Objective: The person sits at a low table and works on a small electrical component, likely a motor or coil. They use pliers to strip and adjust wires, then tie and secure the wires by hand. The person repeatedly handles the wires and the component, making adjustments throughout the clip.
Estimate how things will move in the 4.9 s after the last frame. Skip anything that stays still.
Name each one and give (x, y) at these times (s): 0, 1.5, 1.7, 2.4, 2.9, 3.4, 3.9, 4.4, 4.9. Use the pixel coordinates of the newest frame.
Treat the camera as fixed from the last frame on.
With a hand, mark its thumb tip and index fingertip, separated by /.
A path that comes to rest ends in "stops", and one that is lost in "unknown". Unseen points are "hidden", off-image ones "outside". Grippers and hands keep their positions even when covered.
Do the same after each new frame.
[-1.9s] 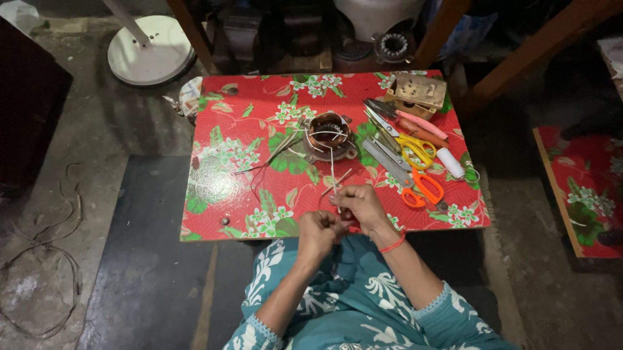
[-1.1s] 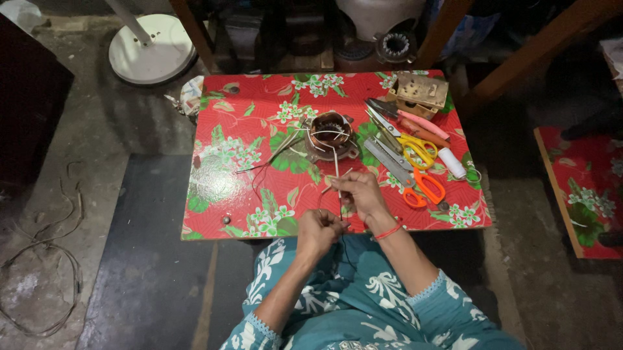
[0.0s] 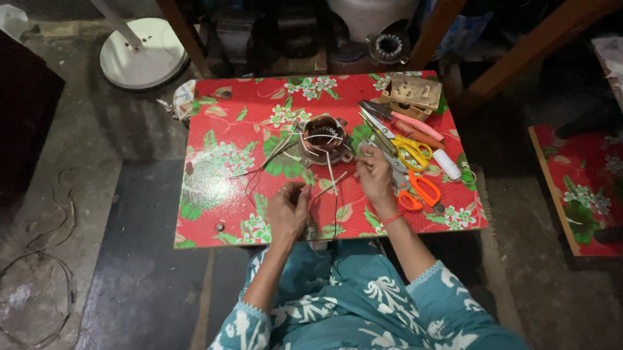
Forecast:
left hand: (307, 188)/(304, 188) (355, 202)/(348, 192) (355, 209)/(351, 197) (360, 217)/(353, 215) (360, 220)/(353, 220) (361, 221)/(353, 221) (360, 222)/(353, 222) (362, 223)/(354, 222) (360, 211)/(350, 207)
right hand: (359, 161)/(362, 146) (358, 157)/(355, 149) (359, 171)/(354, 159) (353, 184)/(354, 187) (352, 167)/(352, 172) (349, 164)/(350, 166) (346, 160)/(347, 163) (347, 160)/(351, 157) (363, 152)/(362, 153)

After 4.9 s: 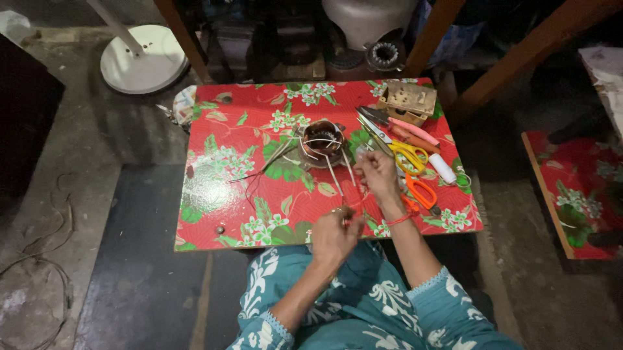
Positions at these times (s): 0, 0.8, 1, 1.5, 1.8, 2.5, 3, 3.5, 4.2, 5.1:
left hand: (361, 216)/(351, 213) (312, 174)/(321, 173) (323, 179)/(330, 177) (325, 187)/(321, 178) (320, 171)/(305, 155) (320, 166)/(312, 158) (312, 161)/(315, 159) (312, 160)/(320, 160) (311, 160)/(320, 163) (340, 157)/(336, 149)
right hand: (363, 158)/(361, 160) (362, 153)/(357, 150) (361, 146)/(355, 142) (349, 160)/(358, 145) (346, 167)/(351, 159) (340, 169)/(346, 160) (340, 166)/(343, 163) (336, 168)/(337, 164) (338, 168)/(341, 165) (356, 140)/(354, 130)

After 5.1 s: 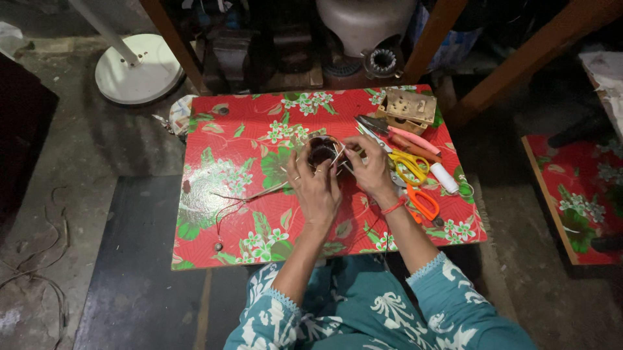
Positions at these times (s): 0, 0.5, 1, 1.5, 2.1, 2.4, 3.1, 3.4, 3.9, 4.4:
left hand: (333, 168)/(329, 161) (335, 173)/(332, 161) (338, 173)/(335, 159) (335, 172)/(334, 159) (327, 173)/(334, 159) (325, 177)/(334, 160) (321, 174)/(324, 164) (319, 174)/(324, 163) (318, 177)/(318, 164) (315, 173)/(312, 156)
right hand: (349, 150)/(347, 141) (350, 152)/(349, 144) (352, 154)/(349, 147) (349, 153)/(350, 147) (352, 156)/(349, 150) (352, 156)/(349, 149) (357, 157)/(352, 149) (354, 161)/(349, 151) (340, 170)/(341, 162) (331, 174)/(335, 165)

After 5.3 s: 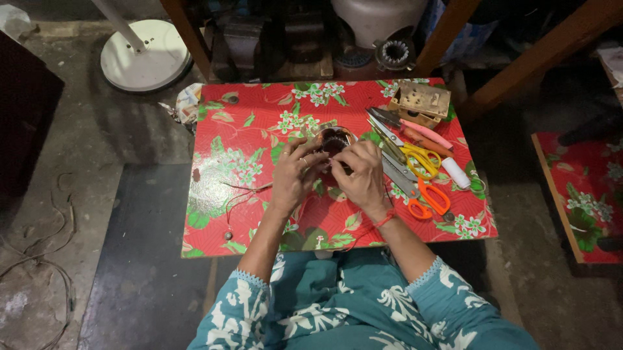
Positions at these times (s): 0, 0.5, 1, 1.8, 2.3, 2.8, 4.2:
left hand: (322, 169)/(326, 154) (324, 174)/(329, 155) (325, 180)/(328, 154) (331, 173)/(331, 153) (332, 182)/(331, 156) (331, 181)/(331, 155) (314, 147)/(311, 124)
right hand: (333, 161)/(336, 158) (348, 166)/(353, 149) (349, 161)/(345, 158) (343, 135)/(349, 133) (345, 136)/(351, 133) (346, 134)/(345, 128) (351, 146)/(351, 133)

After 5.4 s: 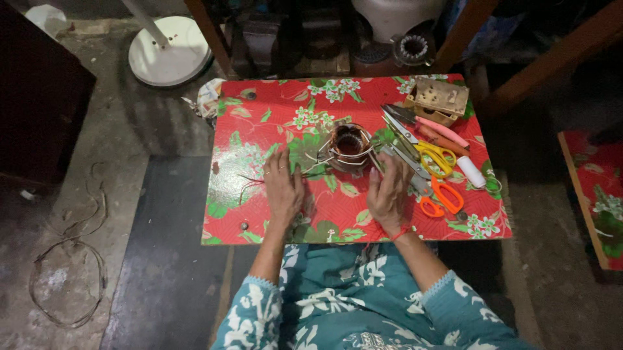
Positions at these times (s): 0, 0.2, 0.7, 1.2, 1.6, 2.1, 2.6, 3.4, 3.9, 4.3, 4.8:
left hand: (298, 167)/(287, 149) (296, 179)/(292, 173) (309, 174)/(303, 171) (306, 174)/(300, 176) (317, 204)/(309, 194) (317, 232)/(319, 225) (318, 235)/(318, 239) (314, 224)/(315, 228) (315, 225)/(311, 229) stops
right hand: (374, 169)/(381, 153) (349, 187)/(355, 171) (329, 194)/(332, 179) (326, 193)/(330, 180) (322, 193)/(320, 189) (311, 211)/(315, 215) (317, 200)/(319, 206) (312, 196)/(316, 202) (310, 198)/(315, 203) (316, 191)/(315, 195) (321, 181)/(320, 185)

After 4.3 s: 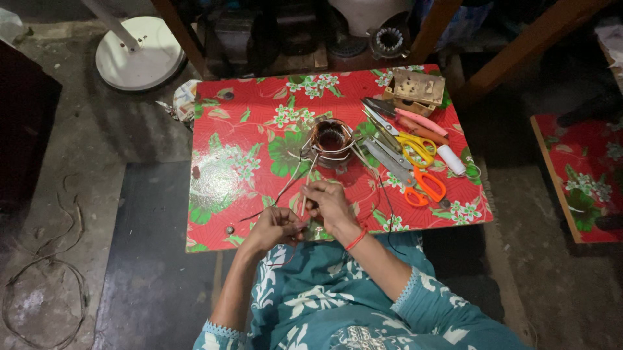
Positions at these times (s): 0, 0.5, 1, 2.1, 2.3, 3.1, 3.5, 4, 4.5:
left hand: (304, 223)/(299, 228) (305, 225)/(301, 230) (308, 219)/(301, 227) (305, 220)/(301, 226) (306, 221)/(301, 227) (305, 220)/(301, 227) (306, 216)/(305, 223) (318, 184)/(315, 169) (319, 176)/(316, 158)
right hand: (304, 189)/(304, 193) (309, 179)/(308, 182) (311, 176)/(307, 182) (312, 185)/(313, 185) (313, 179)/(313, 181) (321, 165)/(319, 167) (324, 166)/(318, 165) (326, 168)/(331, 144) (323, 164)/(327, 152)

